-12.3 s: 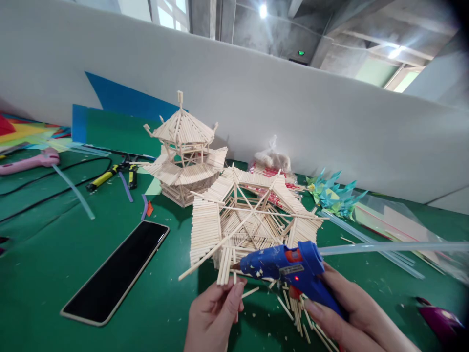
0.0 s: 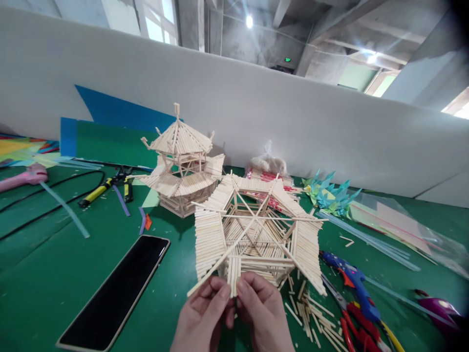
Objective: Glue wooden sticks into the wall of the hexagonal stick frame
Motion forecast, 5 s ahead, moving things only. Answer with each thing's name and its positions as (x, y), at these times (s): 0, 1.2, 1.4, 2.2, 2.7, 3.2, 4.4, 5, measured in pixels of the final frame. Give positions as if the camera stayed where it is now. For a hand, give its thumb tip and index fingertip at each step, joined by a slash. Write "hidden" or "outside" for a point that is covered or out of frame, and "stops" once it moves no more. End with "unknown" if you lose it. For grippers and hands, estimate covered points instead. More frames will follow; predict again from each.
left hand: (235, 285)/(231, 295) (236, 284)/(232, 294) (237, 282)/(234, 290) (238, 284)/(232, 293) (234, 279)/(240, 294) (241, 282)/(245, 305) (240, 281)/(240, 308) (239, 281)/(241, 303)
right hand: (239, 282)/(232, 292) (238, 279)/(234, 293) (239, 279)/(233, 290) (243, 281)/(236, 299) (242, 260)/(232, 250) (240, 261)/(231, 258) stops

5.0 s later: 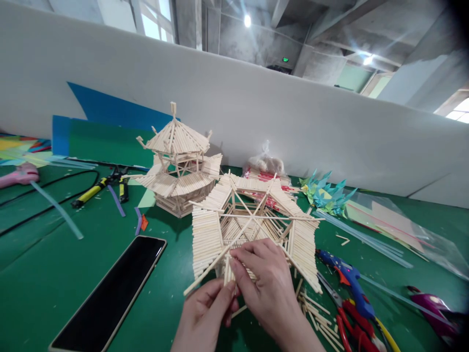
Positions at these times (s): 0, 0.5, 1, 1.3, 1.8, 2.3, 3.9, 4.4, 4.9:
left hand: (237, 281)/(238, 303) (237, 280)/(239, 300) (233, 281)/(239, 304) (238, 280)/(240, 303) (237, 280)/(240, 303) (230, 278)/(240, 283) unknown
right hand: (237, 261)/(228, 258) (236, 261)/(228, 259) (237, 262)/(229, 256) (237, 261)/(229, 256) (238, 260)/(228, 257) (246, 253)/(234, 247) (304, 349)/(295, 330) unknown

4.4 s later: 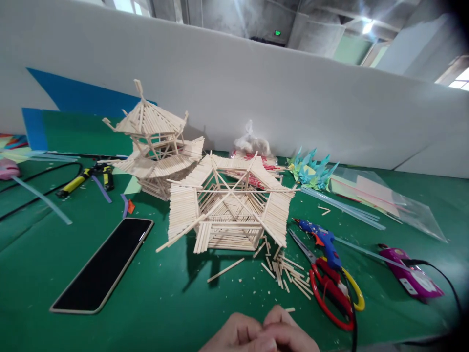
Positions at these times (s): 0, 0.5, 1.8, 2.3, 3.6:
short wooden stick: hidden hidden (289, 261) (250, 270) (211, 239)

